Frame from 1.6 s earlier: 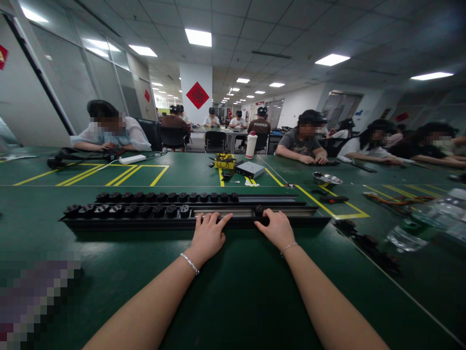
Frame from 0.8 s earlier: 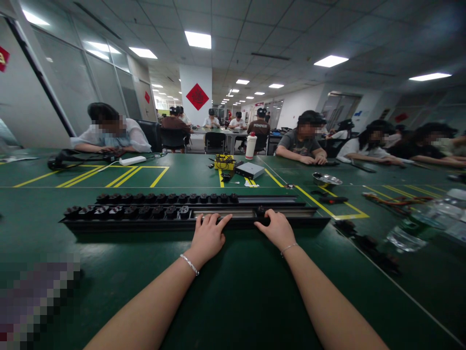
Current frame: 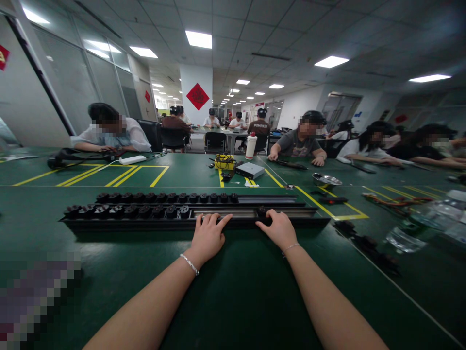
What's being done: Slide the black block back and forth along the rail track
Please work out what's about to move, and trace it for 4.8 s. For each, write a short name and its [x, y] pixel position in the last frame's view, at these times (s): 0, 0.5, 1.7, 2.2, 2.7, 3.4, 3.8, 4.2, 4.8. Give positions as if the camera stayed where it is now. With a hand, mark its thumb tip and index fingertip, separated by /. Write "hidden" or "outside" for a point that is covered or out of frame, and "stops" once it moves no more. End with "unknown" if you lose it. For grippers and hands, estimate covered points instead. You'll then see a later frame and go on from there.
right hand: [258, 221]/[266, 220] [258, 219]/[266, 220] [266, 213]/[267, 222] [267, 212]/[267, 221] [268, 212]/[270, 220] [269, 212]/[270, 220] stops

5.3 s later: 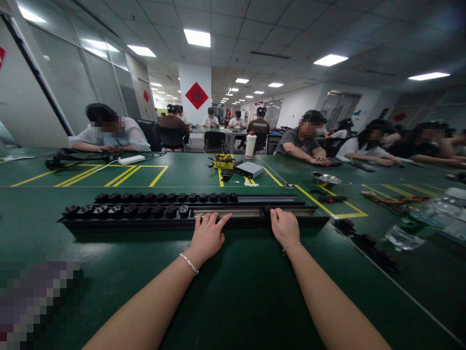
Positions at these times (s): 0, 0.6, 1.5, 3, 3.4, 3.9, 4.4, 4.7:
right hand: [272, 210]/[273, 220] [272, 211]/[273, 220] [277, 210]/[277, 219] stops

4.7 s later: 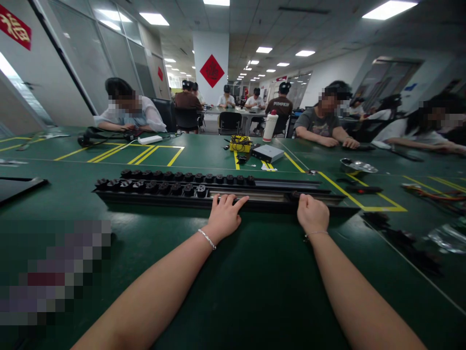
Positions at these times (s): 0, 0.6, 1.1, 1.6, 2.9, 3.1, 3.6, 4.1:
right hand: [302, 196]/[300, 204] [302, 196]/[300, 205] [304, 197]/[300, 205] [306, 197]/[301, 205] [289, 198]/[288, 189] [286, 200]/[285, 193] [289, 199]/[287, 193] [289, 199]/[288, 192]

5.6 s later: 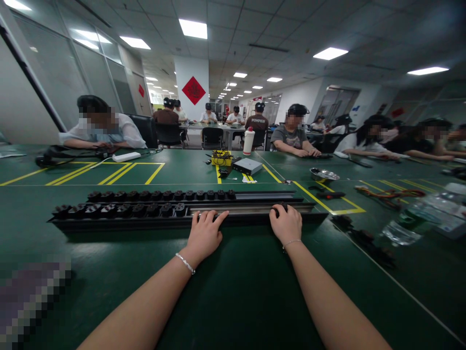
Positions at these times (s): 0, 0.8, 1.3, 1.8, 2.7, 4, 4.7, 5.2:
black sliding block: [277, 209] [277, 209] [280, 210] [281, 209] [282, 209] [289, 208] [289, 206] [292, 206]
right hand: [274, 210]/[274, 208] [275, 211]/[274, 208] [277, 211]/[274, 208] [281, 211]/[277, 208] [280, 211]/[277, 208] [283, 211]/[280, 208] [289, 222]/[283, 208] [290, 221]/[284, 207]

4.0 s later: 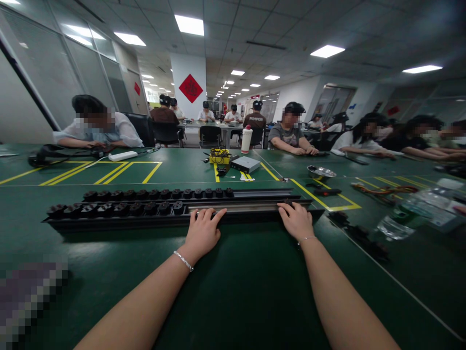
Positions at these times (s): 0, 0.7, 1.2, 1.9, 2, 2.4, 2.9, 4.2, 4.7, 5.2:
black sliding block: [286, 205] [287, 204] [290, 203] [293, 203] [292, 203] [294, 203] [294, 203] [299, 205] stops
right hand: [281, 208]/[278, 205] [286, 219]/[280, 205] [288, 218]/[282, 205] [290, 218]/[285, 205] [290, 218]/[285, 205] [292, 218]/[286, 205] [292, 218]/[286, 205] [295, 218]/[291, 205] stops

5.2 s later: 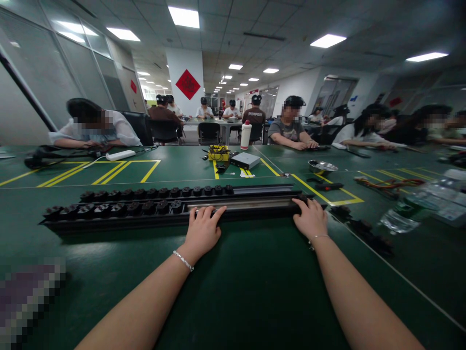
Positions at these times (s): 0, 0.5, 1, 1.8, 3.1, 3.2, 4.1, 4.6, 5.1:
black sliding block: [303, 199] [303, 199] [304, 199] [307, 198] [308, 198] [308, 198] [310, 199] [313, 198] [316, 200]
right hand: [298, 213]/[295, 200] [298, 213]/[295, 200] [299, 213]/[297, 200] [300, 213]/[298, 200] [301, 213]/[301, 199] [300, 213]/[301, 200] [303, 199]/[307, 196] [305, 199]/[310, 197] [308, 200]/[312, 197]

